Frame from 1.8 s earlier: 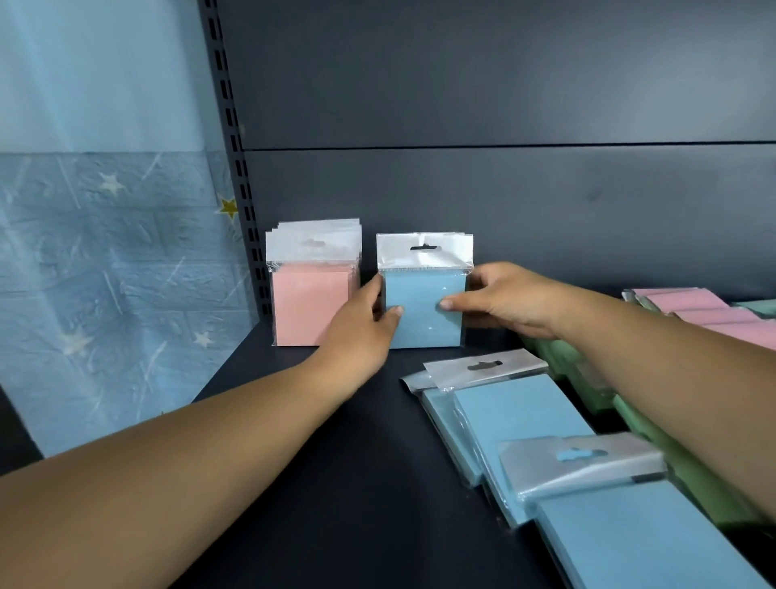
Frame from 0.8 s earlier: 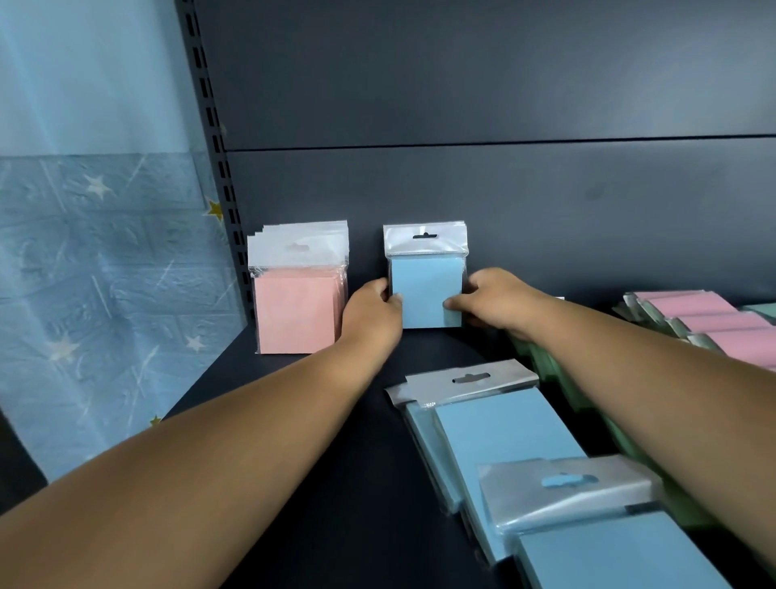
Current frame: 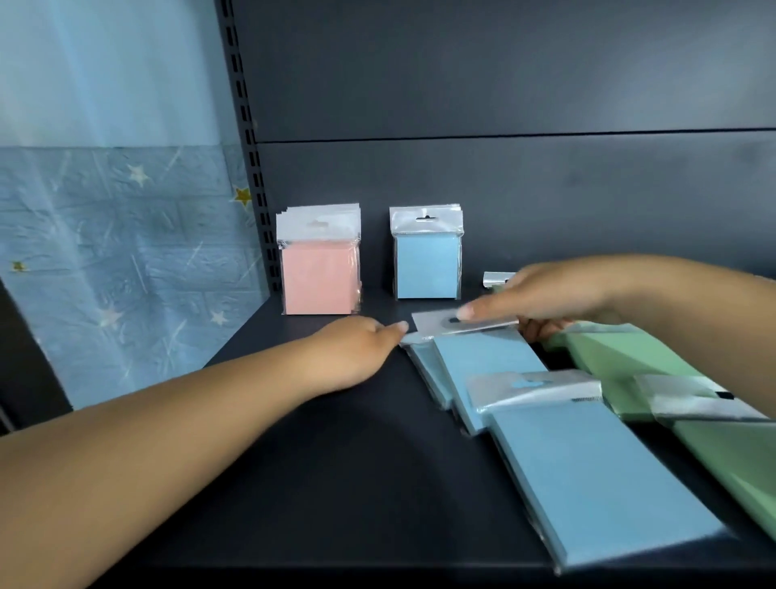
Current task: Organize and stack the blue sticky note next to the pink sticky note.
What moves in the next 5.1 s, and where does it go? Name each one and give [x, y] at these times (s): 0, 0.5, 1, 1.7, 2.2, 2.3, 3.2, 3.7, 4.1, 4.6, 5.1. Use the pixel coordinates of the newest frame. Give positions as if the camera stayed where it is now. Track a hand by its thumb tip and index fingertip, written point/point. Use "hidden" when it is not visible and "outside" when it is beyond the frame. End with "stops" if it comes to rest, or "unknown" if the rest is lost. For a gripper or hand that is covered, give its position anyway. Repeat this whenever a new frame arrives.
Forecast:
blue sticky note pack: [485, 356] [539, 291] [559, 279] [566, 268] [558, 264] [540, 253] [449, 309] [432, 313] [421, 298] hidden hidden
blue sticky note pack: [429, 368] [429, 368] [491, 368] [505, 370] [441, 308] [447, 301] [407, 307] [401, 279] [409, 288] hidden hidden
blue sticky note pack: [580, 461] [580, 461] [580, 461] [580, 461] [580, 461] [580, 461] [579, 470] [514, 329] [475, 318] [456, 307] [427, 268]
left hand: [405, 317]/[390, 351] [448, 349]/[390, 326] [466, 352]/[451, 343] [508, 353]/[453, 339] [421, 289]/[428, 287] [422, 277]/[435, 275] [444, 296]/[440, 277] [429, 281]/[429, 282] [464, 322]/[443, 278] [438, 305]/[430, 287] [407, 267]/[410, 267]
right hand: [452, 321]/[485, 334] [547, 272]/[543, 258] [569, 249]/[575, 254] [578, 235]/[587, 237] [569, 231]/[576, 233] [554, 219]/[558, 223] [526, 417]/[538, 414] [506, 270]/[534, 279] [470, 254]/[489, 246] [475, 310]/[464, 291] [441, 273]/[447, 285]

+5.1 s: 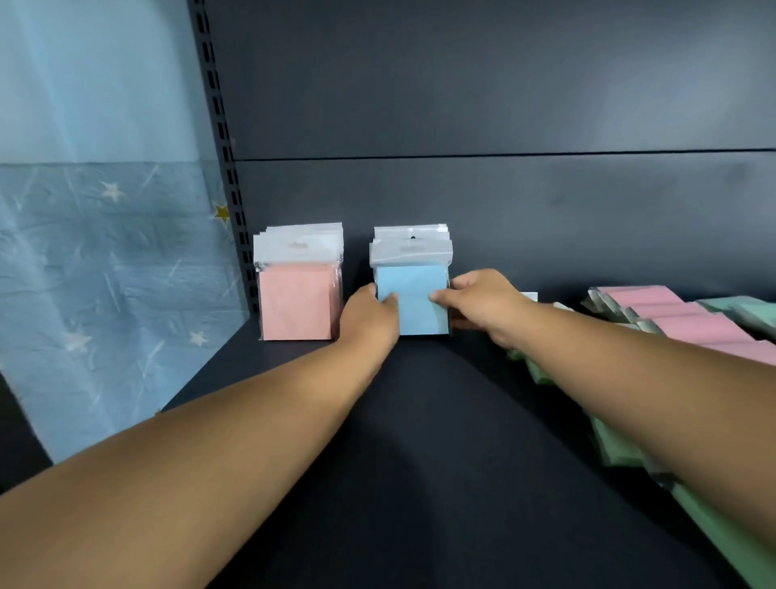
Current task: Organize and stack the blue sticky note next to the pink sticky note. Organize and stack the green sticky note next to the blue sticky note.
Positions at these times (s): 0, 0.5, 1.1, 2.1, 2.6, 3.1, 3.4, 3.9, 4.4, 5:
blue sticky note pack: [412, 290] [417, 290] [415, 289] [442, 286] stops
green sticky note pack: hidden hidden hidden [515, 315] [501, 310] [512, 280] [517, 260] [470, 272] [453, 264] [431, 257]
green sticky note pack: hidden hidden hidden [570, 321] [570, 321] [570, 321] [570, 321] [570, 321] [570, 321] [539, 330]
left hand: [392, 289]/[395, 289] [405, 280]/[390, 275] [402, 282]/[395, 282] [553, 344]/[508, 308] [572, 347]/[517, 308] [568, 322]/[519, 295] [518, 260]/[472, 249] [480, 250]/[470, 232] [450, 241]/[444, 231] [435, 228]/[415, 221]
right hand: [427, 296]/[434, 308] [418, 284]/[416, 292] [419, 285]/[418, 292] [537, 290]/[576, 310] [517, 304]/[549, 303] [519, 275]/[530, 274] [528, 241]/[550, 227] [537, 278]/[545, 288] [508, 316]/[538, 318] [511, 315]/[535, 310]

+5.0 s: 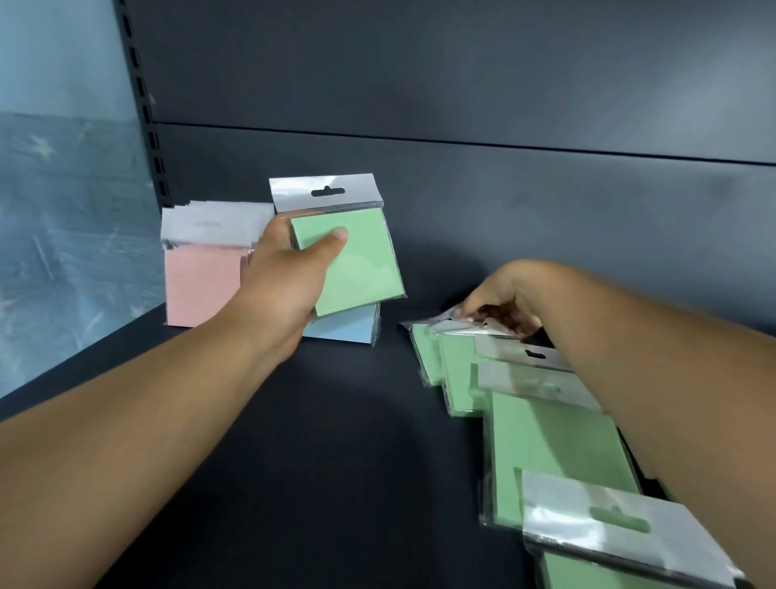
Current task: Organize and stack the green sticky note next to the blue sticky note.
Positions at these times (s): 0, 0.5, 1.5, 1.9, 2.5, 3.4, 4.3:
green sticky note pack: [344, 251] [345, 250] [324, 244] [320, 255] [325, 369] hidden hidden
green sticky note pack: [429, 350] [463, 214] [340, 330] [341, 333] [322, 321] hidden hidden
green sticky note pack: [461, 372] [461, 372] [461, 379] [461, 348] [412, 331] [364, 327] [472, 282]
left hand: [346, 218]/[333, 208] [363, 187]/[333, 202] [331, 255]/[336, 260] [333, 262]/[333, 262] [330, 244]/[361, 278] [362, 329]/[335, 287] [456, 275]/[451, 261]
right hand: [452, 323]/[475, 321] [468, 156]/[471, 159] [435, 347]/[442, 352] [443, 288]/[450, 289] [377, 246]/[388, 240] [391, 331]/[375, 302] [482, 289]/[476, 283]

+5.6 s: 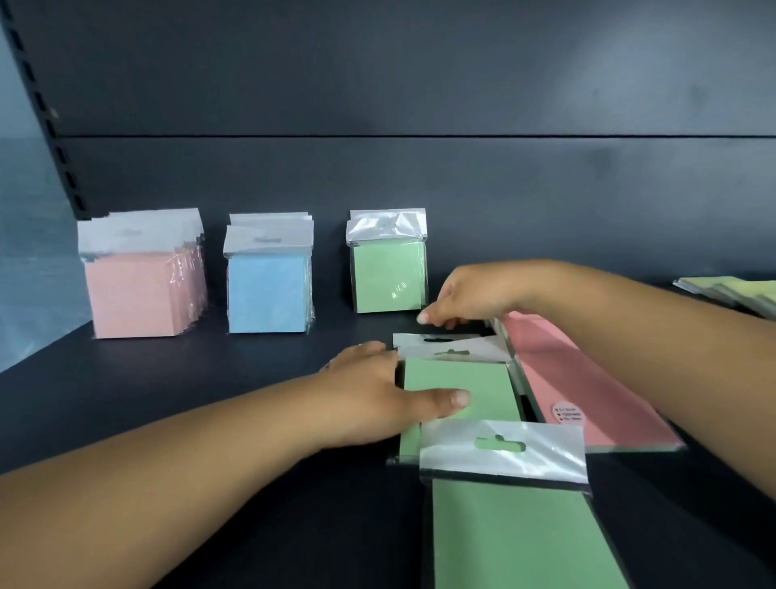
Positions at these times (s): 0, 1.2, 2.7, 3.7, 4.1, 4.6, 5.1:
green sticky note pack: [446, 341] [443, 324] [480, 260] [399, 321] [361, 348] [329, 382] [289, 508]
green sticky note pack: [461, 391] [455, 392] [407, 367] [342, 301] [299, 325] [251, 366] [165, 481]
green sticky note pack: [518, 522] [518, 522] [518, 522] [518, 522] [507, 533] outside outside
left hand: [471, 381]/[462, 356] [478, 386]/[445, 351] [392, 347]/[384, 329] [384, 309]/[392, 283] [347, 329]/[349, 313] [310, 355]/[315, 331] [264, 435]/[248, 434]
right hand: [411, 317]/[431, 333] [414, 313]/[416, 307] [476, 241]/[475, 250] [451, 282]/[460, 299] [468, 455]/[504, 450] [603, 584]/[672, 573] outside

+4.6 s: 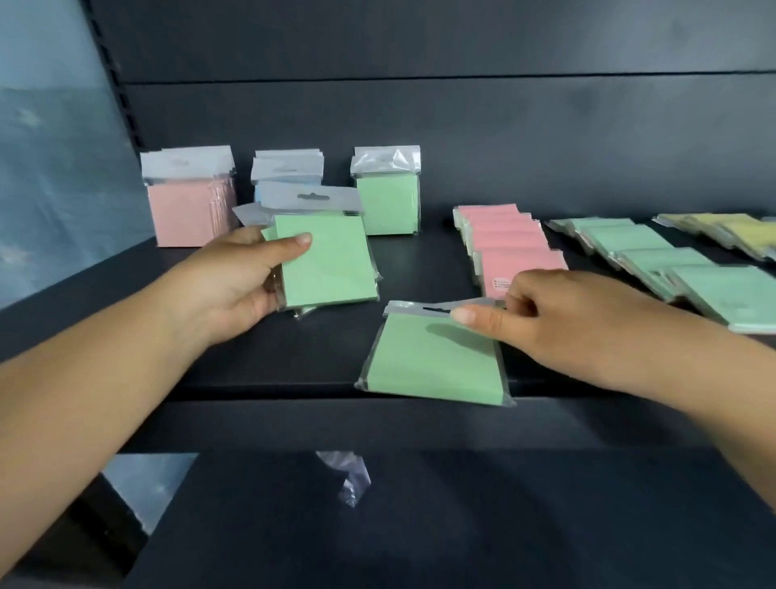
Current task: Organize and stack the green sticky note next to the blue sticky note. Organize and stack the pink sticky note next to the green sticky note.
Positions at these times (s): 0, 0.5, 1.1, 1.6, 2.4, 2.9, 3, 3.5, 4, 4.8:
green sticky note pack: [324, 251] [297, 283] [261, 323] [292, 231] hidden hidden hidden hidden hidden hidden
green sticky note pack: [270, 237] [228, 264] [224, 259] hidden hidden hidden hidden hidden hidden hidden
green sticky note pack: [436, 352] [432, 352] [285, 294] [353, 244] [402, 212] [393, 179] [392, 196] [390, 194] [397, 180] [397, 180]
left hand: [311, 236]/[316, 222] [276, 258]/[267, 253] [234, 226]/[286, 243] [344, 213]/[329, 180] [378, 219]/[389, 228] [372, 187]/[376, 194] [373, 202]/[376, 207] [383, 197]/[382, 196] [381, 192]/[358, 191] [481, 200]/[473, 222]
right hand: [444, 298]/[524, 346] [456, 372]/[469, 484] [348, 346]/[338, 405] [374, 308]/[376, 257] [431, 225]/[423, 233] [412, 198]/[410, 192] [408, 211]/[402, 215] [393, 209]/[393, 208] [406, 182]/[421, 184] [499, 193]/[510, 203]

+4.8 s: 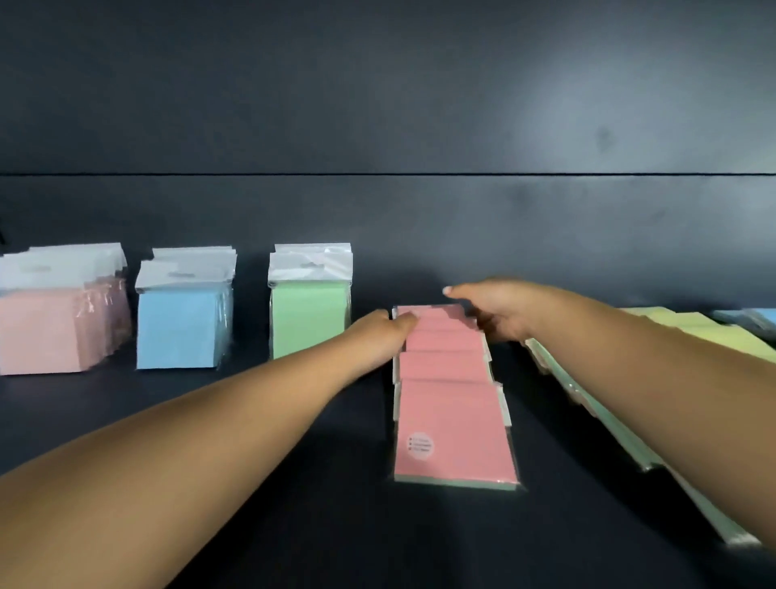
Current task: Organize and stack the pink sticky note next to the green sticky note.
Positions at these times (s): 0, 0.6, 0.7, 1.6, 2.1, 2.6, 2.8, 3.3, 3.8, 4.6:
pink sticky note pad: [429, 311] [434, 312] [432, 307] [427, 270] [365, 308] [365, 316] [363, 314] [365, 307] [350, 302] [326, 294]
pink sticky note pad: [436, 319] [436, 319] [436, 319] [436, 319] [436, 319] [454, 328] [454, 316] [425, 290] [395, 304] [371, 310]
left hand: [416, 308]/[412, 327] [439, 333]/[431, 335] [440, 328]/[433, 331] [402, 255]/[396, 258] [346, 286]/[352, 290] [344, 293]/[348, 300] [342, 291]/[343, 299] [349, 264]/[375, 270] [377, 276]/[386, 271] [359, 283]/[362, 282]
right hand: [439, 295]/[452, 308] [441, 312]/[452, 316] [444, 307]/[452, 310] [437, 243]/[438, 230] [436, 298]/[446, 315] [445, 321]/[453, 323] [446, 304]/[449, 305] [419, 247]/[421, 255] [388, 265]/[403, 252] [443, 346]/[456, 361]

